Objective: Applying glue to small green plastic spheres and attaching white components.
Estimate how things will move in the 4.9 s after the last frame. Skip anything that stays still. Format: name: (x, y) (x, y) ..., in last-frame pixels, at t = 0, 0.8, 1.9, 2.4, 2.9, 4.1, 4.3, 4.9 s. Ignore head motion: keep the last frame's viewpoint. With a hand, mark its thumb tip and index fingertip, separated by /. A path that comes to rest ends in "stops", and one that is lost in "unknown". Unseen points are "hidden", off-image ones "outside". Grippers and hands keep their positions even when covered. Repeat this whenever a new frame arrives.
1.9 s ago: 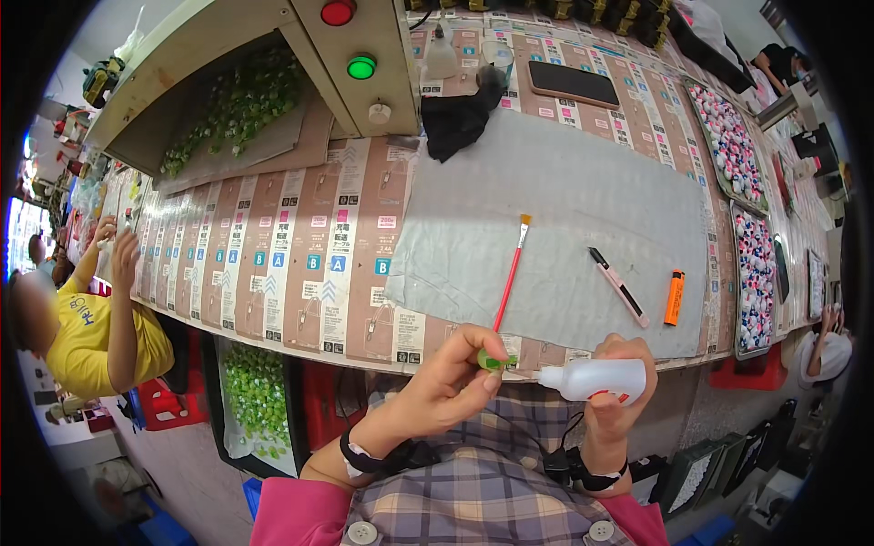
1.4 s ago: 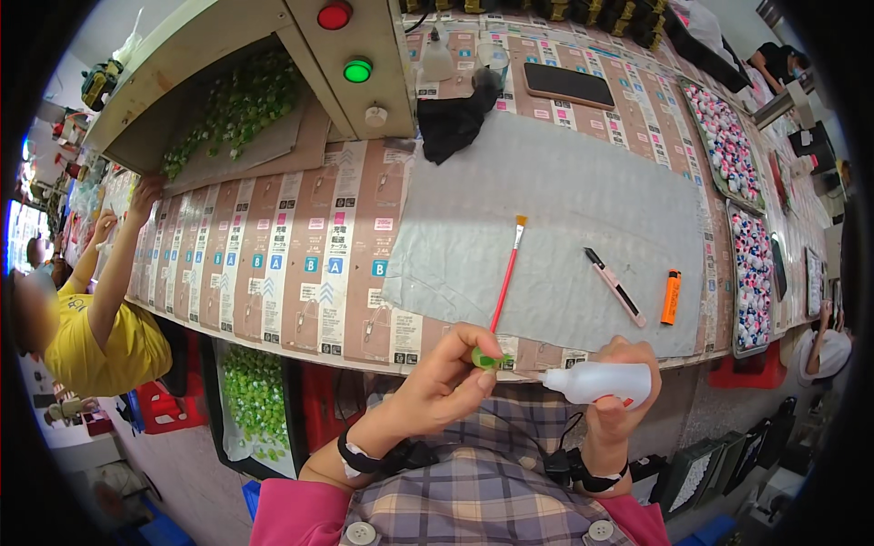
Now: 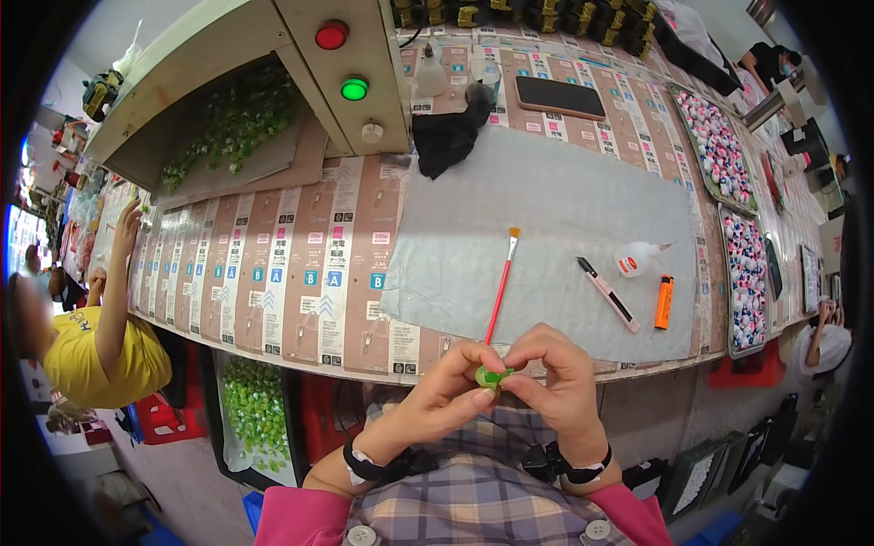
left hand: (487, 393)/(498, 365) (465, 393)/(492, 366) unknown
right hand: (501, 381)/(506, 364) (492, 395)/(502, 384) stops

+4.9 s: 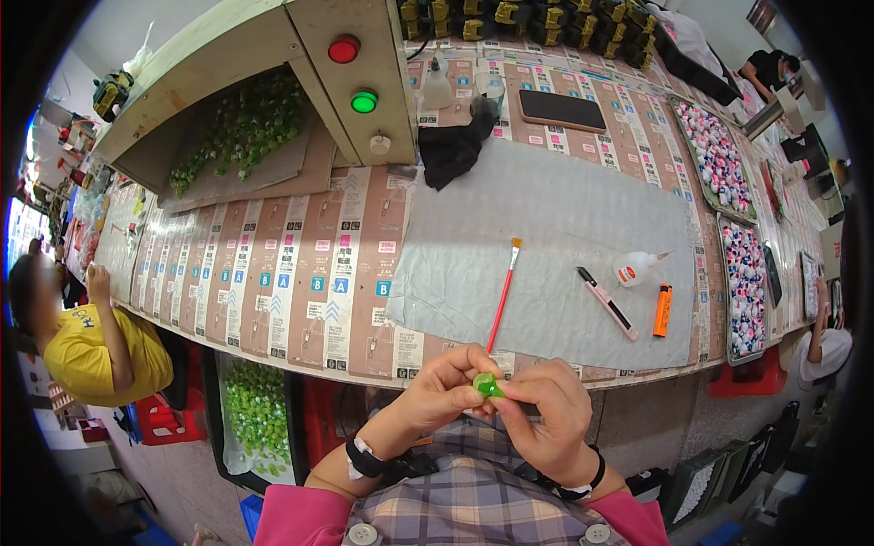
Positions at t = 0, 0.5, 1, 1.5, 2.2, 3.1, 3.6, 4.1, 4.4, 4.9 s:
small green and white plastic toy: (486, 386) (487, 385) (487, 386) (486, 386) (486, 386) (484, 380) (465, 372) hidden hidden hidden
left hand: (473, 395)/(496, 370) (473, 395)/(496, 370) (471, 394)/(495, 373) (471, 395)/(495, 374) (472, 395)/(494, 371) (473, 383)/(491, 353) (451, 392)/(458, 360) (258, 401)/(222, 399) (194, 291)/(186, 276) (350, 76)/(345, 69)

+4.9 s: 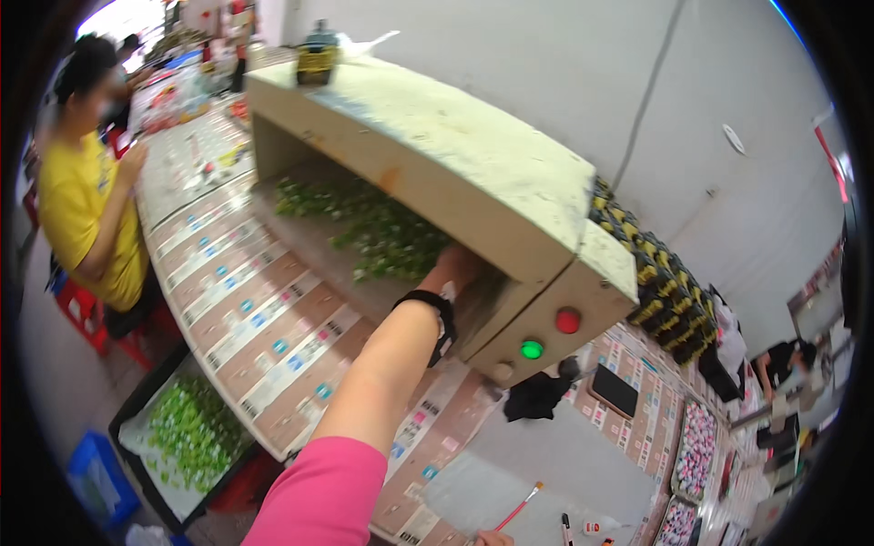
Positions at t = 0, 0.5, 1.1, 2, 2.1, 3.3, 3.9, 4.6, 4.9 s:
small green and white plastic toy: hidden hidden (392, 357) outside outside outside outside stops
left hand: (489, 253)/(488, 240) (452, 274)/(452, 261) (389, 371)/(404, 342) outside/(511, 522) outside/(510, 521) outside/(518, 529) outside/(516, 531) outside outside
right hand: (481, 543)/(482, 534) (465, 545)/(472, 538) (463, 539)/(467, 533) outside outside outside outside stops

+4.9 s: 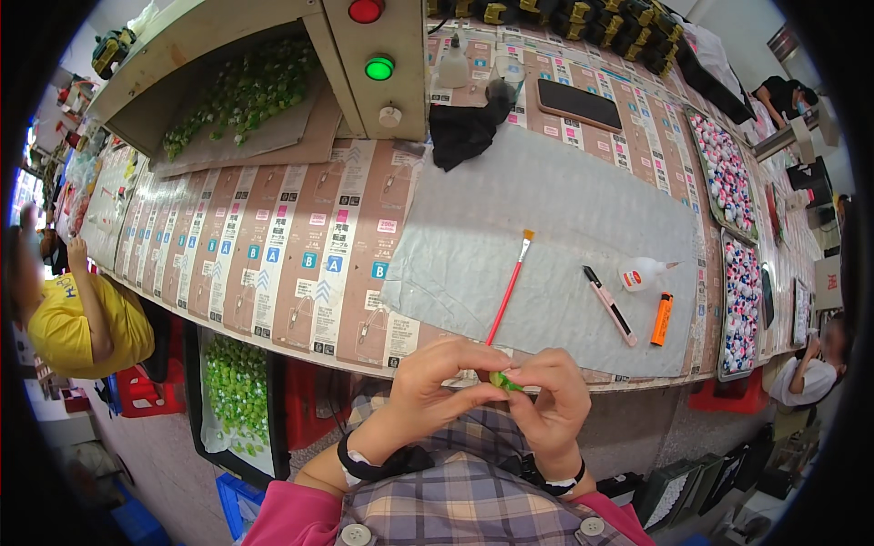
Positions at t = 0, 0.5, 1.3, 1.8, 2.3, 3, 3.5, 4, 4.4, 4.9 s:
white plastic glue bottle: (640, 274) (640, 274) (640, 274) (640, 274) (640, 274) (640, 274) (640, 274) (643, 275) (634, 377) (609, 411)
small green and white plastic toy: (504, 381) (506, 384) (501, 381) (500, 377) (495, 387) (494, 387) (489, 370) (497, 374) (495, 365) (493, 364)
left hand: (502, 394)/(500, 365) (493, 391)/(500, 366) (492, 392)/(498, 339) (492, 396)/(493, 336) (493, 402)/(504, 380) (490, 405)/(499, 391) (487, 390)/(487, 371) (501, 394)/(494, 375) (498, 388)/(491, 370) (497, 387)/(500, 361)
right hand: (504, 387)/(513, 374) (506, 389)/(517, 378) (499, 397)/(512, 387) (507, 385)/(519, 375) (510, 384)/(516, 373) (508, 385)/(513, 374) (588, 345)/(597, 334) (629, 279)/(641, 269) (627, 407)/(632, 352) (605, 446)/(623, 390)

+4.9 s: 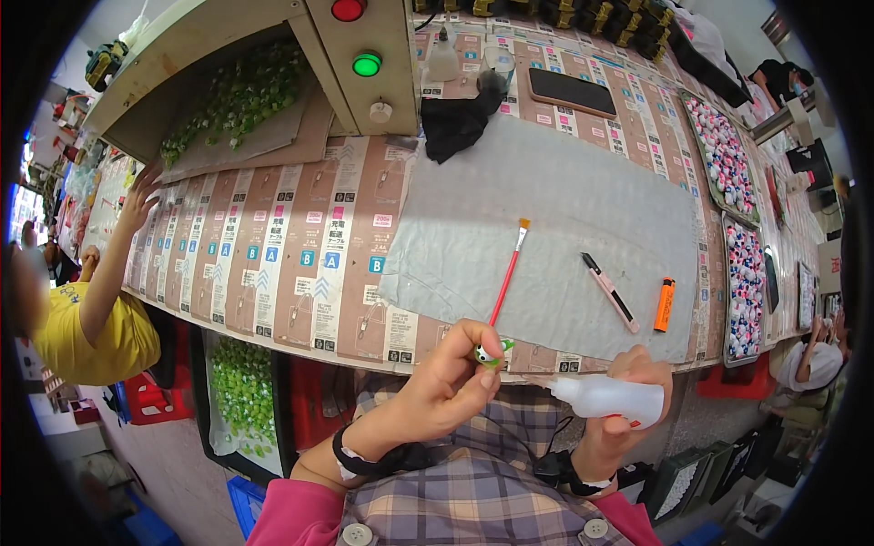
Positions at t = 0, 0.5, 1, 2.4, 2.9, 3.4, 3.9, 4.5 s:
white plastic glue bottle: (610, 399) (602, 395) (624, 399) (652, 270) stops
small green and white plastic toy: (492, 354) (493, 354) (492, 353) (504, 361) (506, 368) stops
left hand: (496, 377)/(499, 351) (496, 377)/(501, 351) (493, 378)/(498, 350) (486, 374)/(513, 360) (498, 361)/(515, 314) (508, 367)/(522, 312) (504, 361)/(523, 313) (496, 365)/(512, 313)
right hand: (607, 435)/(626, 378) (585, 434)/(612, 376) (627, 429)/(644, 368) (497, 378)/(513, 340) (496, 388)/(514, 349) (497, 386)/(504, 345) stops

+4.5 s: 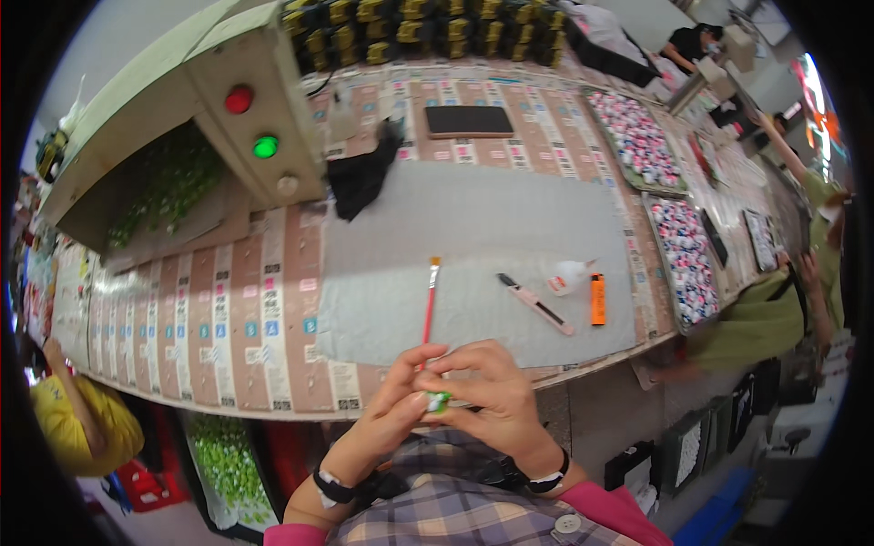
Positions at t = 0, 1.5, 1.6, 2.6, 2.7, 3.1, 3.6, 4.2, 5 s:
small green and white plastic toy: (438, 400) (413, 394) (419, 394) (383, 357) (385, 357) (385, 349) (392, 347) (400, 344) (412, 391)
left hand: (423, 395)/(434, 345) (390, 393)/(392, 342) (402, 390)/(407, 341) (364, 369)/(376, 321) (367, 370)/(379, 322) (369, 358)/(380, 308) (386, 358)/(397, 312) (388, 357)/(398, 311) (396, 387)/(414, 346)
right hand: (432, 416)/(424, 382) (398, 413)/(390, 384) (408, 408)/(400, 379) (363, 369)/(362, 335) (364, 368)/(364, 333) (367, 365)/(364, 337) (396, 354)/(392, 331) (380, 357)/(387, 341) (403, 404)/(394, 373)

